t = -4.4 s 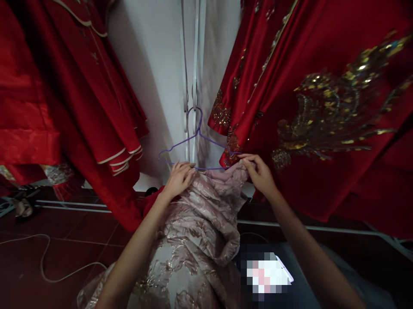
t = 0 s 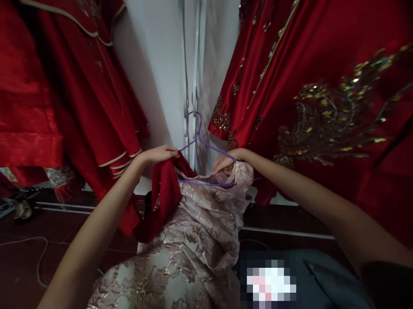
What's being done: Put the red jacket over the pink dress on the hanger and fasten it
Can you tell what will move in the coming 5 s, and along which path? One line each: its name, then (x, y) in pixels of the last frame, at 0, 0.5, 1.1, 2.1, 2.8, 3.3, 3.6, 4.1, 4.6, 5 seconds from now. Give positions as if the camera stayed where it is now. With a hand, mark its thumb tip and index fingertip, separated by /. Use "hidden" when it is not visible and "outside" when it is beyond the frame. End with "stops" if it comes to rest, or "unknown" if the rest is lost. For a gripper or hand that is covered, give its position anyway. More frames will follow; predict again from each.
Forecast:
red jacket: (165, 189) (160, 189) (168, 184) (200, 168) (206, 170) (204, 172) (204, 173) (203, 176) (203, 174) (201, 185)
pink brocade dress: (191, 242) (184, 267) stops
left hand: (180, 156)/(176, 161) (173, 155)/(175, 157) (176, 154)/(172, 159) (183, 165)/(179, 165) (198, 185)/(196, 177) (191, 184)/(186, 183) (194, 188)/(193, 185) (195, 190)/(195, 185) (193, 189)/(193, 184) (190, 200)/(189, 195)
right hand: (208, 166)/(215, 161) (197, 168)/(192, 171) (207, 152)/(205, 145) (204, 163)/(208, 165) (199, 181)/(197, 179) (199, 183)/(196, 177) (200, 184)/(196, 180) (199, 187)/(197, 177) (195, 187)/(195, 171) (212, 193)/(211, 177)

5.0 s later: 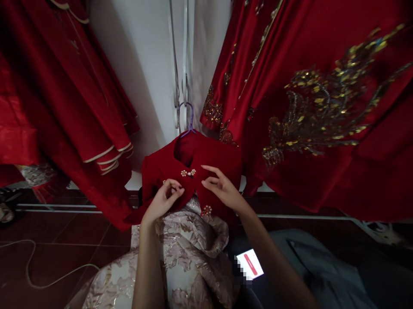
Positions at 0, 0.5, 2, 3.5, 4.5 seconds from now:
left hand: (183, 192)/(182, 188) (179, 187)/(182, 176) (164, 182)/(162, 180) (170, 188)/(167, 183) (170, 204)/(169, 192)
right hand: (204, 184)/(203, 168) (192, 184)/(189, 170) (174, 186)/(178, 181) (175, 185)/(175, 184) (196, 194)/(195, 191)

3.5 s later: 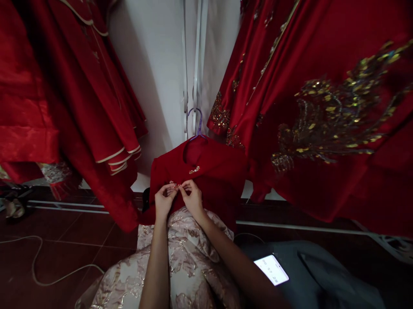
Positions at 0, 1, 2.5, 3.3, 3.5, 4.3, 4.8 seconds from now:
left hand: (177, 190)/(174, 185) (176, 207)/(175, 195) (188, 201)/(186, 199) (189, 201)/(189, 202) (188, 201)/(189, 202) (188, 202)/(188, 203) (181, 200)/(179, 197)
right hand: (182, 188)/(182, 187) (203, 198)/(202, 194) (193, 195)/(194, 197) (192, 197)/(194, 199) (191, 197)/(194, 199) (192, 197)/(193, 199) (201, 200)/(205, 197)

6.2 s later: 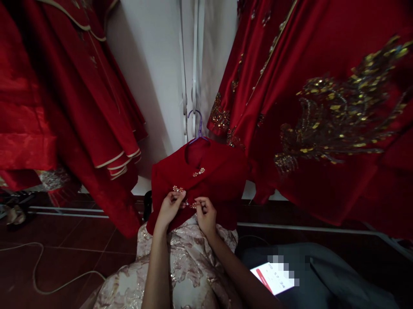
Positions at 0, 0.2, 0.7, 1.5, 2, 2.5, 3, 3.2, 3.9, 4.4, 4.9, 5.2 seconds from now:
red jacket: (198, 182) (199, 182) (199, 183) (200, 183) (200, 183) (199, 184) (201, 184) (203, 182) (205, 182) (207, 184) (202, 159) (192, 168)
left hand: (186, 194)/(183, 196) (177, 189)/(178, 191) (176, 190)/(178, 189) (176, 192)/(178, 191) (179, 194)/(180, 192) (182, 194)/(180, 191) (197, 182)/(195, 181) (204, 176)/(204, 173) (204, 172)/(204, 170) (195, 171)/(195, 162) (167, 169)/(163, 157) unknown
right hand: (199, 203)/(196, 201) (198, 203)/(196, 201) (198, 204)/(195, 202) (198, 205)/(195, 202) (198, 205)/(196, 202) (198, 206)/(195, 203) (198, 206)/(196, 204) (199, 207)/(197, 204) (200, 206)/(197, 204) (207, 156)/(202, 151) (220, 159)/(227, 162) (237, 162)/(245, 166)

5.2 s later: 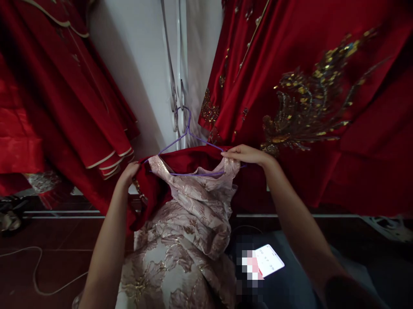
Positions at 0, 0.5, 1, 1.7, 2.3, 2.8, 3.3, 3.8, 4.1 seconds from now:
red jacket: (177, 163) (154, 196) (154, 196) (154, 196) (154, 196) (154, 196) (154, 196) (143, 196) (136, 196)
right hand: (225, 156)/(233, 159) (225, 150)/(224, 150) (232, 177)/(231, 178) (258, 147)/(257, 148) (230, 141)/(229, 141) (227, 141)/(228, 144) (226, 143)/(227, 147) stops

